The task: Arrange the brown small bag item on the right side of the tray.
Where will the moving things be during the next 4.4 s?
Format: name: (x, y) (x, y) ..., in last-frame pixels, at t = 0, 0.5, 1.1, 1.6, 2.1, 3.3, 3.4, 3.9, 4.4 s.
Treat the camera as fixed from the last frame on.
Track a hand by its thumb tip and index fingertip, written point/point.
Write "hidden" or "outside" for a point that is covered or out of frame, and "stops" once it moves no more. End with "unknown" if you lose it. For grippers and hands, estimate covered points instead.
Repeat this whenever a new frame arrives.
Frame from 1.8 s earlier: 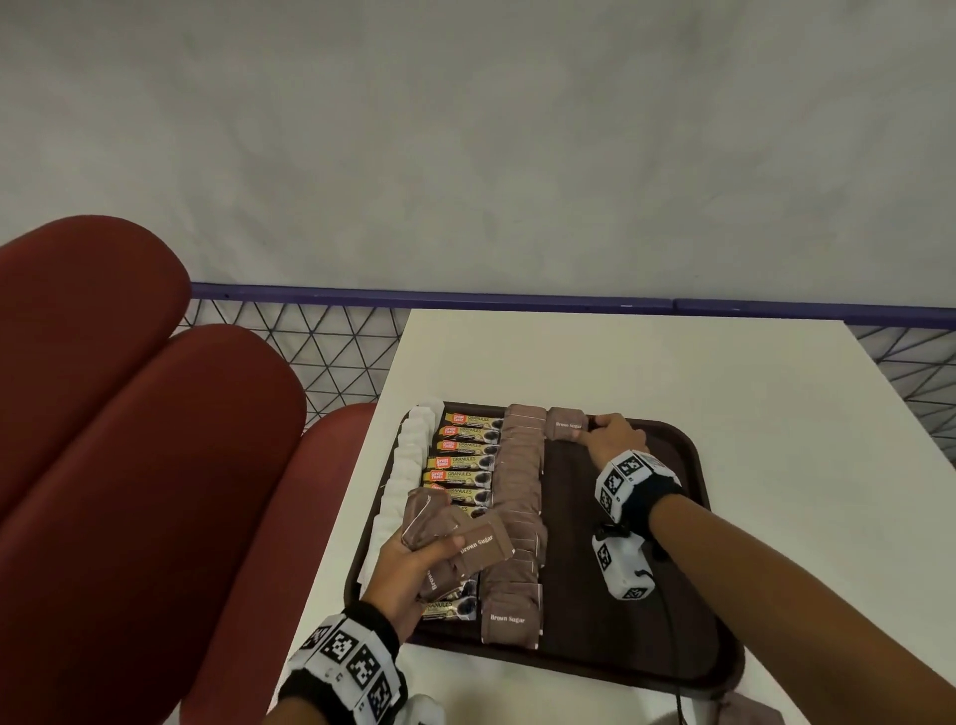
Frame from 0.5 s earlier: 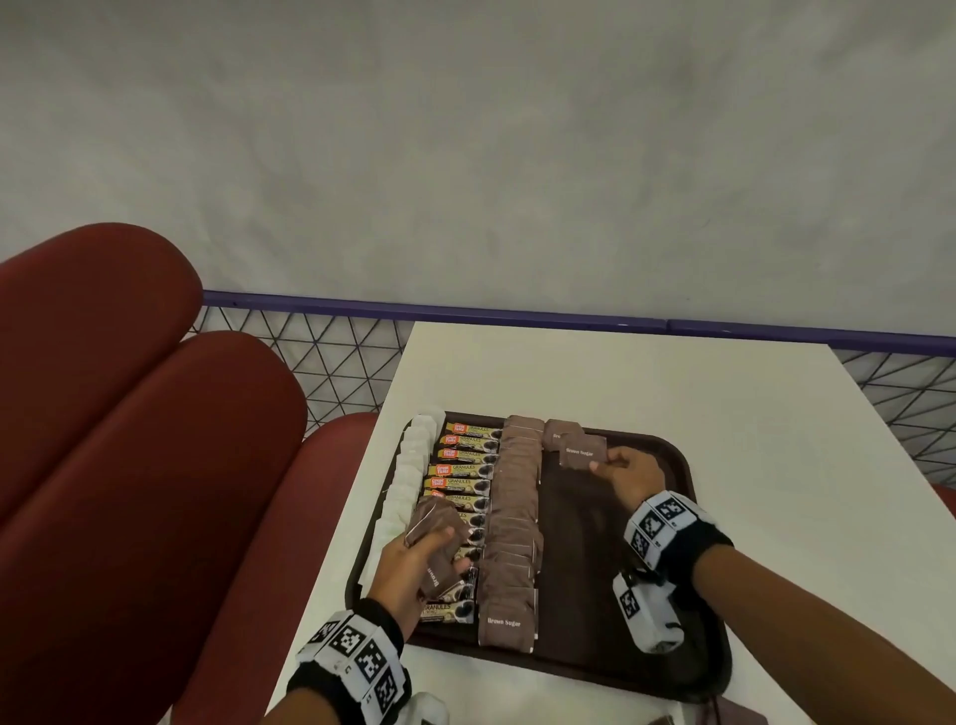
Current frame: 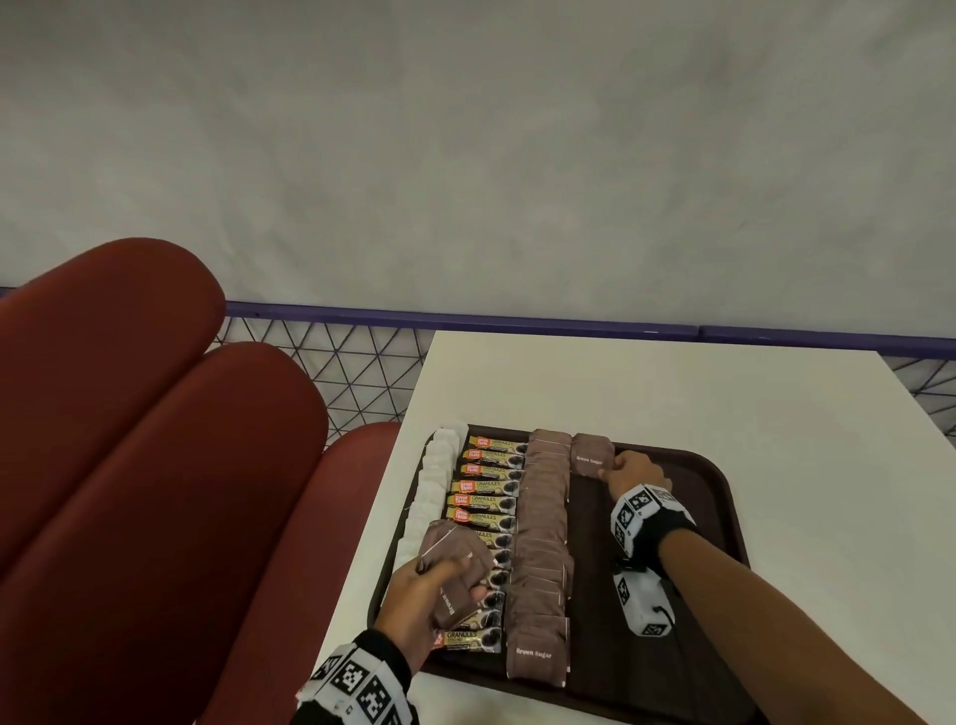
stack of brown sugar packets: (454, 568) (465, 574) (499, 588) (483, 574) (472, 565) (514, 571) (512, 567) (488, 563) (465, 559)
brown sugar packet: hidden hidden (522, 564) (574, 502) (593, 464) (603, 475) (603, 475) hidden hidden
brown sugar packet: hidden hidden hidden hidden hidden (537, 552) (537, 554) (593, 485) (593, 475)
left hand: (474, 563)/(478, 548) (478, 570)/(483, 554) (519, 572)/(519, 552) (497, 561)/(501, 548) (487, 556)/(487, 538) (534, 555)/(524, 527) (528, 552)/(519, 522) (500, 548)/(503, 538) (476, 544)/(472, 535)
right hand: (601, 469)/(609, 471) (598, 463)/(620, 452) (521, 571)/(530, 543) (581, 501)/(586, 493) (604, 471)/(607, 469) (549, 552)/(559, 545) (551, 542)/(560, 534) (591, 492)/(598, 486) (596, 482)/(613, 489)

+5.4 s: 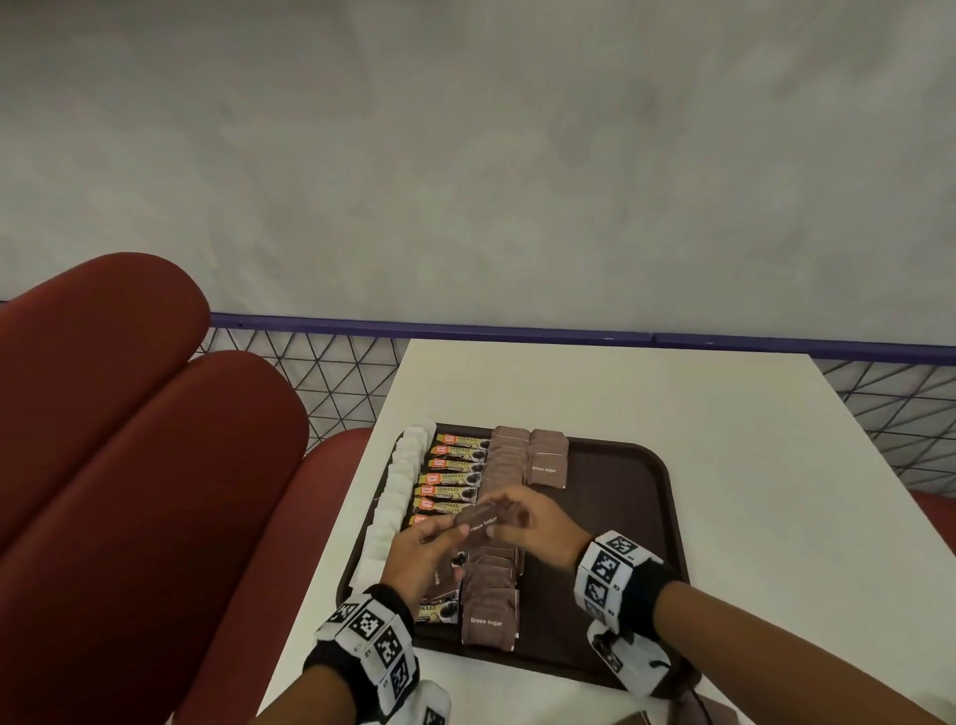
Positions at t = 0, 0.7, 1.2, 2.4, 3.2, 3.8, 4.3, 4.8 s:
brown sugar packet: (481, 519) (546, 478) (543, 475) (542, 479) hidden hidden hidden hidden
brown sugar packet: hidden (434, 559) (418, 553) (473, 524) (541, 487) stops
left hand: (468, 528)/(469, 521) (443, 527)/(434, 506) (434, 522)/(417, 514) (471, 538)/(461, 521) (440, 545)/(443, 523) (526, 686)/(537, 674) outside/(590, 721) outside/(594, 724)
right hand: (489, 527)/(483, 503) (559, 483)/(567, 473) (548, 479)/(564, 469) (481, 530)/(479, 519) (550, 488)/(565, 486) (579, 519)/(593, 498) outside/(705, 684) outside

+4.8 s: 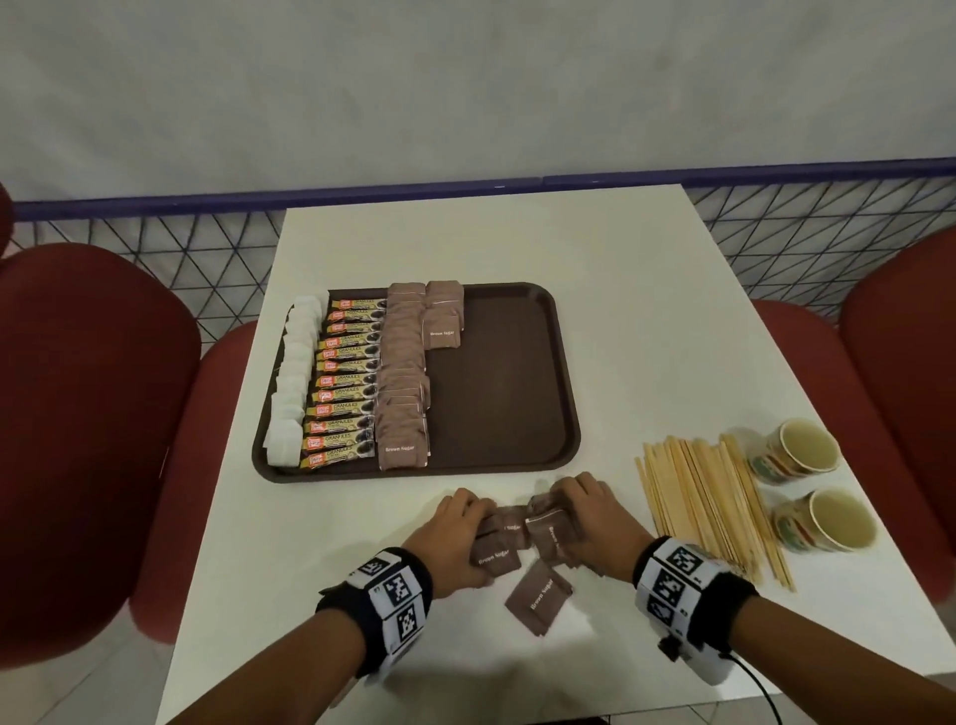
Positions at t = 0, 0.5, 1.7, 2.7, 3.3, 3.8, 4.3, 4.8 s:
bunch of brown sugar packets: (500, 541) (491, 539) (436, 471) (373, 440) (357, 438) (366, 432) (382, 431) (357, 428)
brown sugar packet: hidden hidden (419, 422) (446, 335) (442, 330) (434, 332) (435, 333) hidden
brown sugar packet: hidden hidden hidden hidden hidden hidden (394, 410) (448, 343)
small pile of brown sugar packets: (565, 541) (489, 549) stops
left hand: (497, 577)/(497, 499) (496, 545)/(487, 498) (409, 416)/(445, 429) (373, 420)/(378, 410) (355, 428)/(356, 402) (368, 420)/(358, 393) (386, 420)/(378, 392) (367, 436)/(364, 401)
right hand: (558, 546)/(550, 496) (540, 504)/(541, 474) (422, 445)/(430, 404) (464, 340)/(461, 334) (447, 346)/(458, 314) (421, 348)/(437, 327) (400, 416)/(409, 398) (454, 346)/(463, 341)

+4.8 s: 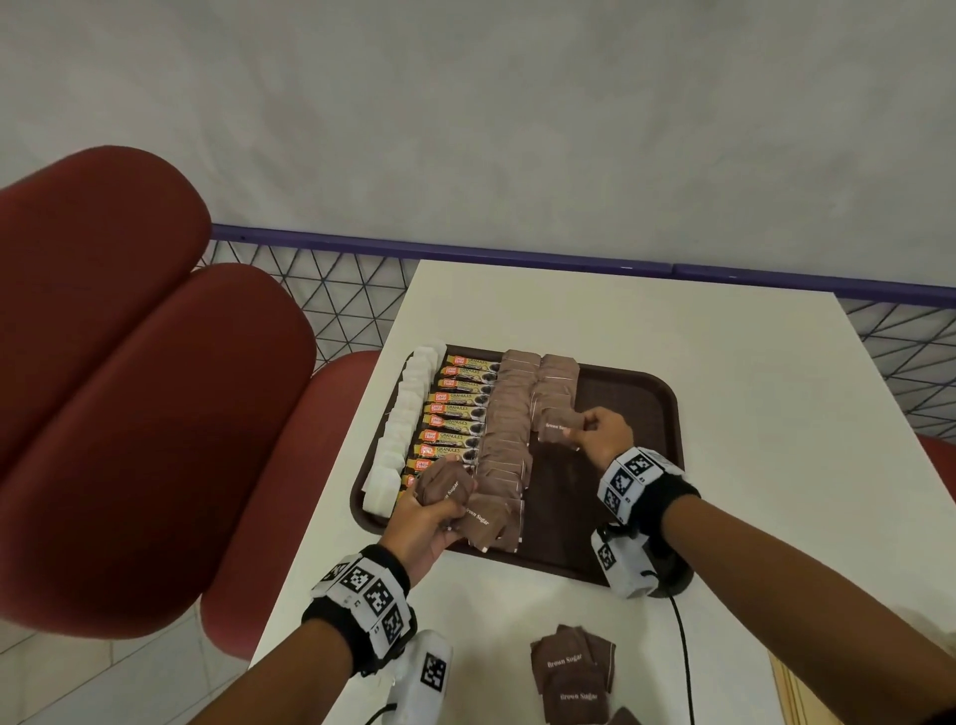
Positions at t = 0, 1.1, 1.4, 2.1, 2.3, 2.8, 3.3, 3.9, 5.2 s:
bunch of brown sugar packets: (460, 501) (471, 497) (462, 488) (452, 482) (452, 482) (445, 480) (446, 483) (449, 476) (438, 482)
brown sugar packet: hidden (488, 508) (489, 503) (482, 484) (508, 462) (549, 439) (547, 436) (554, 439) hidden
brown sugar packet: hidden hidden hidden hidden hidden hidden (466, 480) (488, 469) (551, 446)
left hand: (467, 510)/(468, 470) (465, 500)/(458, 452) (463, 493)/(456, 454) (465, 479)/(462, 459) (464, 477)/(459, 453) (451, 477)/(445, 452) (456, 485)/(450, 455) (477, 478)/(471, 452) (446, 482)/(448, 465)
right hand: (565, 429)/(574, 425) (503, 465)/(513, 457) (496, 505)/(499, 479) (480, 487)/(496, 470) (514, 460)/(526, 454) (562, 434)/(557, 431) (555, 430)/(562, 404) (489, 481)/(485, 451) (553, 442)/(572, 413)

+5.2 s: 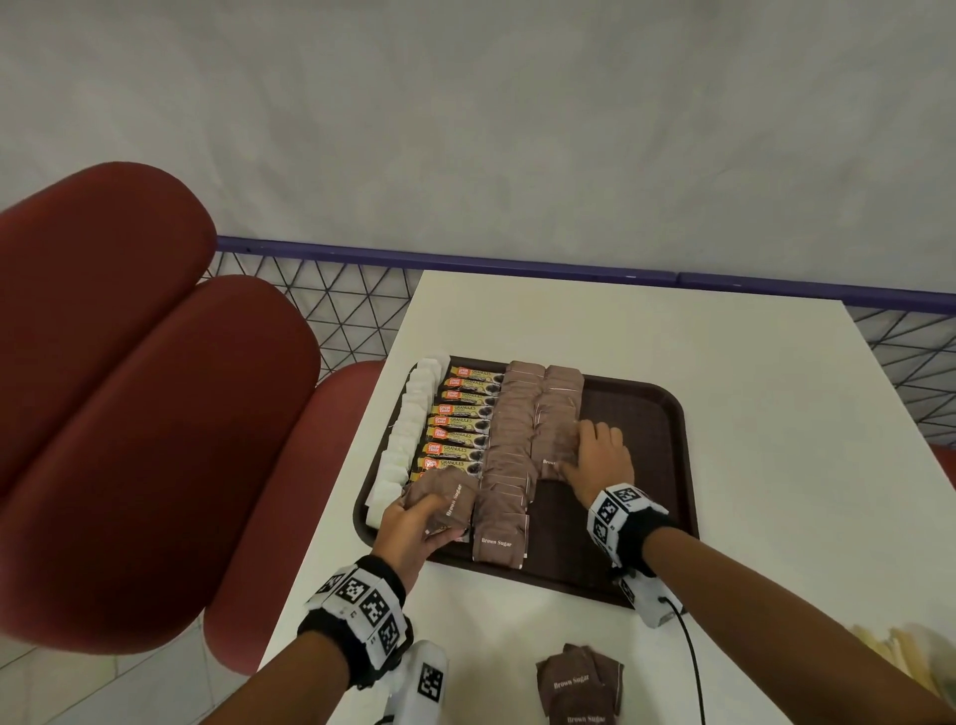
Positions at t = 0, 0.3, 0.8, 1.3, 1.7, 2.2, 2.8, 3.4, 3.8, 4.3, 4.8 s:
brown sugar packet: hidden hidden (496, 496) (564, 462) (555, 473) (555, 469) (558, 474) hidden hidden hidden hidden
brown sugar packet: hidden hidden hidden hidden hidden hidden (474, 496) (558, 474) (552, 477) (548, 479) (556, 481)
left hand: (449, 497)/(452, 480) (464, 497)/(458, 478) (464, 499)/(468, 486) (454, 500)/(449, 485) (449, 496)/(443, 482) (453, 499)/(452, 483) (473, 505)/(469, 490) (455, 505)/(460, 489) (453, 502)/(460, 489) (465, 506)/(463, 486) (476, 510)/(473, 494)
right hand: (558, 455)/(577, 425) (542, 443)/(554, 427) (501, 497)/(495, 478) (578, 465)/(583, 456) (565, 472)/(571, 460) (558, 462)/(577, 439) (481, 504)/(478, 479) (567, 478)/(576, 471) (559, 479)/(579, 463) (532, 471)/(539, 451) (484, 515)/(492, 510)

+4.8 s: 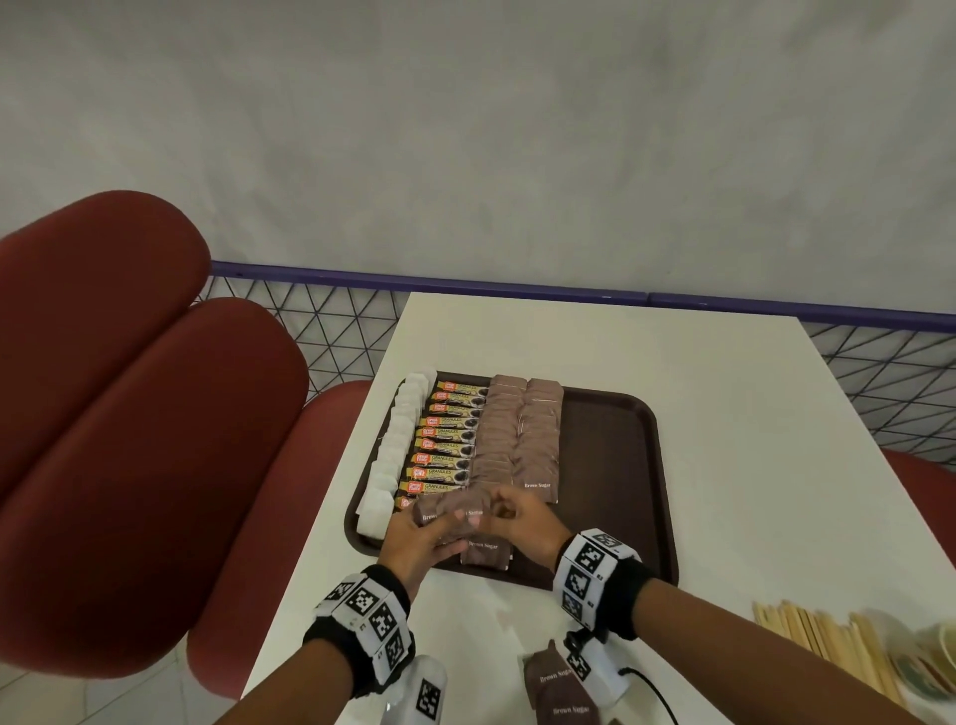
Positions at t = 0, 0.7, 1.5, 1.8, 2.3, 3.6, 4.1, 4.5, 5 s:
brown sugar packet: (471, 510) (534, 495) (535, 491) hidden hidden hidden hidden hidden hidden
brown sugar packet: hidden (429, 510) (492, 521) (548, 512) (534, 504) (540, 509) (540, 509) hidden hidden
small pile of brown sugar packets: (559, 688) (559, 688) (559, 688) (559, 688) (559, 688) (581, 691) (507, 588) (450, 557) (457, 550)
brown sugar packet: hidden hidden hidden hidden hidden hidden (530, 558) (538, 516) (534, 524)
left hand: (463, 511)/(460, 498) (428, 504)/(429, 494) (486, 525)/(485, 512) (480, 536)/(475, 523) (482, 575)/(489, 565) outside/(573, 673) (521, 587)/(528, 575) (459, 555)/(462, 532) (464, 549)/(457, 525)
right hand: (471, 516)/(478, 513) (538, 499)/(554, 486) (493, 533)/(493, 526) (549, 517)/(553, 517) (546, 501)/(559, 482) (588, 706)/(583, 657) (525, 571)/(540, 552) (546, 519)/(560, 522) (553, 517)/(571, 509)

